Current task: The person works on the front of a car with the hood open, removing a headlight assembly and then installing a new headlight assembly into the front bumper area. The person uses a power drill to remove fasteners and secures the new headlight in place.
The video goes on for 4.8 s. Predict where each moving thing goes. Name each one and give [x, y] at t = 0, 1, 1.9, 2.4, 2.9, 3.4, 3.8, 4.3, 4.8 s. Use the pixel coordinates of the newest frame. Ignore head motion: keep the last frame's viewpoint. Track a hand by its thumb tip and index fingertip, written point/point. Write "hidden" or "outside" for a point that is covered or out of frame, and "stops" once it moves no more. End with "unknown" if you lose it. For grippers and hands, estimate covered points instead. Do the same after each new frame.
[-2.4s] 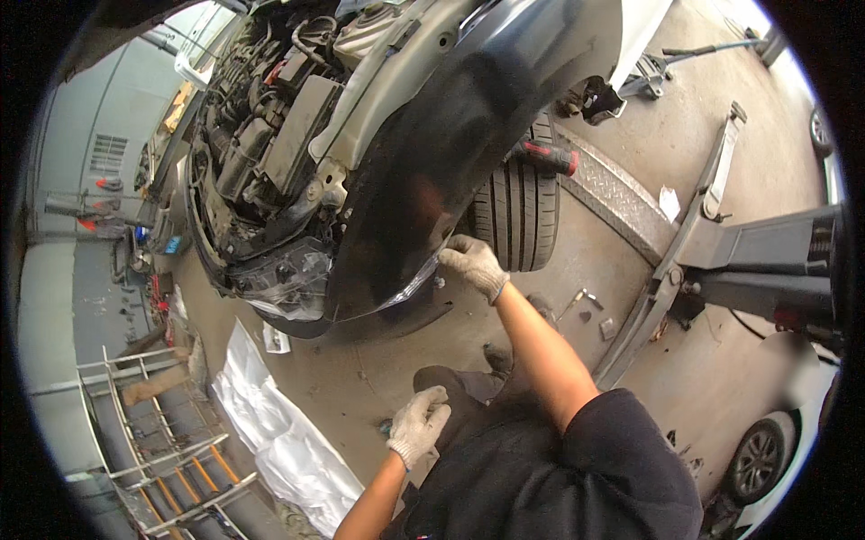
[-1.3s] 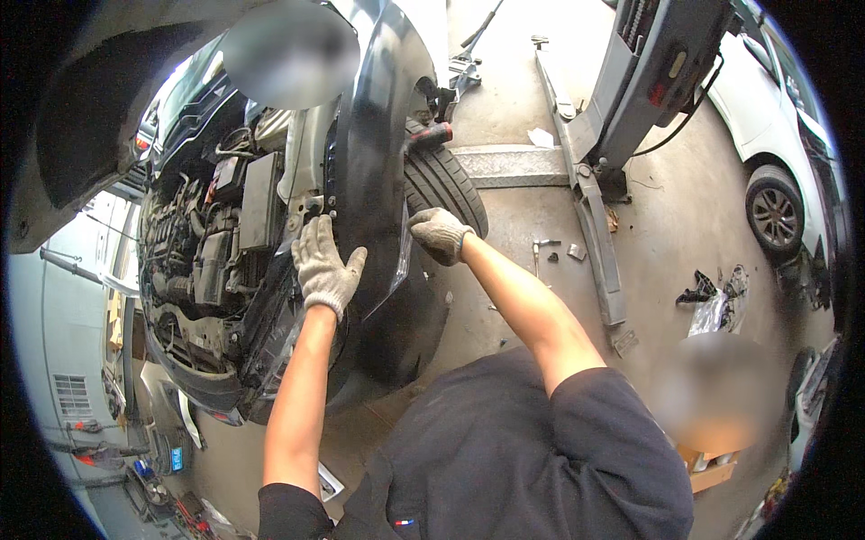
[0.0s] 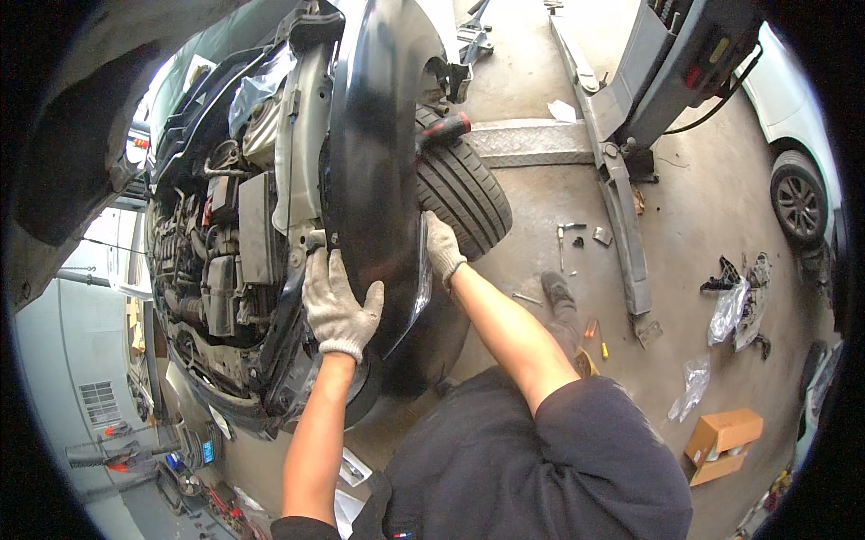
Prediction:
black car fender panel: [374, 142] [377, 160] [379, 152] [380, 153] [379, 149] [378, 154] [355, 129] [345, 104] [340, 111]
left hand: [374, 283]/[333, 252] [375, 286]/[335, 251] [374, 286]/[335, 251] [376, 284]/[336, 252] [374, 285]/[334, 252] [373, 286]/[335, 254] [432, 218]/[430, 206] [407, 237]/[398, 235] [408, 247]/[398, 245]
right hand: [421, 216]/[414, 224] [428, 201]/[415, 222] [435, 199]/[411, 217] [423, 212]/[419, 215] [428, 212]/[416, 226] [418, 228]/[420, 226] [402, 242]/[400, 239] [407, 261]/[398, 258] [411, 257]/[407, 256]

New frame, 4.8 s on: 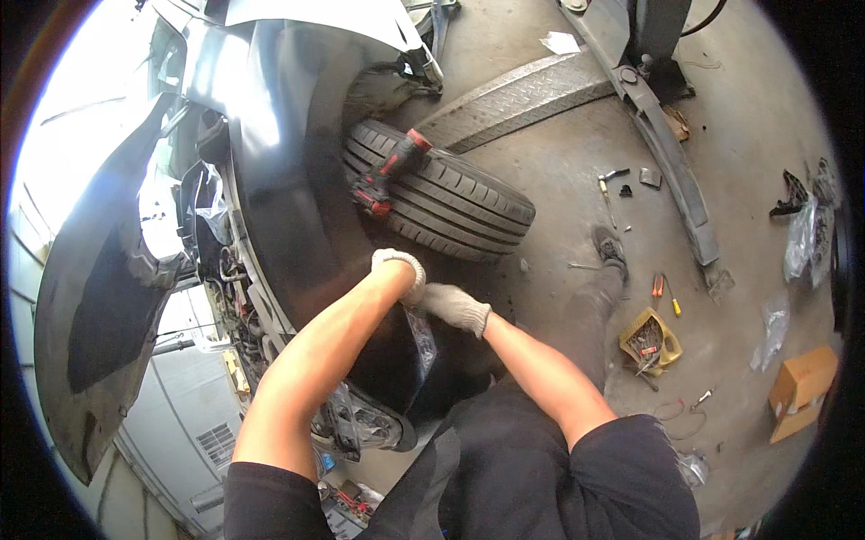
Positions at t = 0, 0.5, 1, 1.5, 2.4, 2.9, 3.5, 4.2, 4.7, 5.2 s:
black car fender panel: [293, 189] [294, 190] [295, 192] [294, 192] [304, 196] [305, 198] [304, 193] [306, 196] [306, 193] [313, 205]
left hand: [408, 299]/[402, 295] [407, 292]/[405, 286] [402, 292]/[397, 288] [394, 294]/[390, 289] [394, 258]/[380, 262] [396, 255]/[389, 259] [396, 259]/[386, 261] [406, 292]/[408, 281] [408, 290]/[404, 279] [453, 334]/[453, 318]
right hand: [421, 299]/[420, 294] [411, 288]/[406, 281] [414, 315]/[401, 306] [412, 312]/[404, 307] [413, 303]/[409, 303] [381, 293]/[392, 292] [391, 282]/[399, 290] [416, 303]/[410, 300] [415, 302]/[410, 298] [422, 316]/[411, 312]

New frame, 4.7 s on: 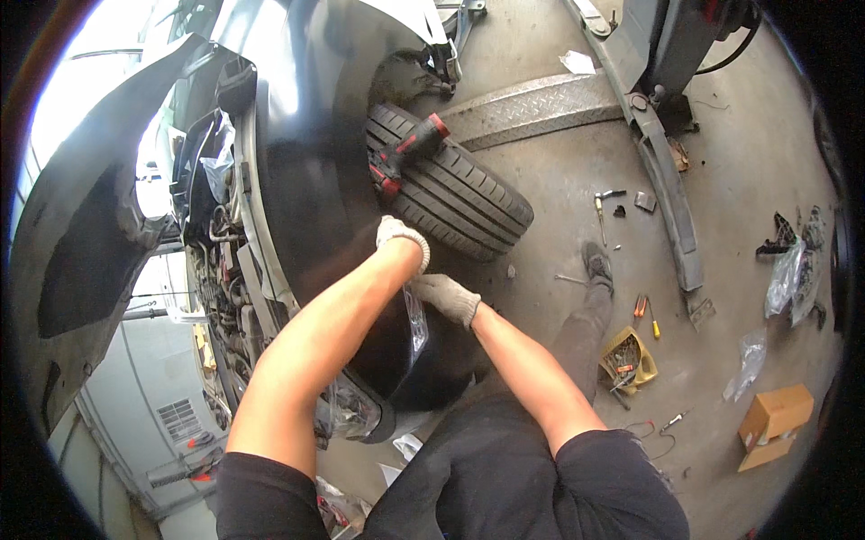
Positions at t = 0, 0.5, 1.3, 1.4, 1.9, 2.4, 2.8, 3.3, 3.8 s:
black car fender panel: [316, 162] [323, 174] [333, 176] [333, 176] [333, 176] [333, 176] [333, 176] [331, 211] [326, 222]
left hand: [403, 275]/[400, 264] [452, 319]/[453, 303] [492, 431]/[489, 424] [478, 415]/[476, 409] [602, 348]/[600, 353] [667, 289]/[667, 296] [624, 310]/[627, 301] [412, 279]/[409, 285] [405, 319]/[410, 317]
right hand: [408, 288]/[402, 285] [415, 303]/[403, 298] [438, 285]/[439, 284] [444, 282]/[444, 282] [465, 261]/[452, 265] [448, 250]/[449, 259] [379, 234]/[380, 236] [269, 208]/[267, 204] [264, 219]/[265, 211]

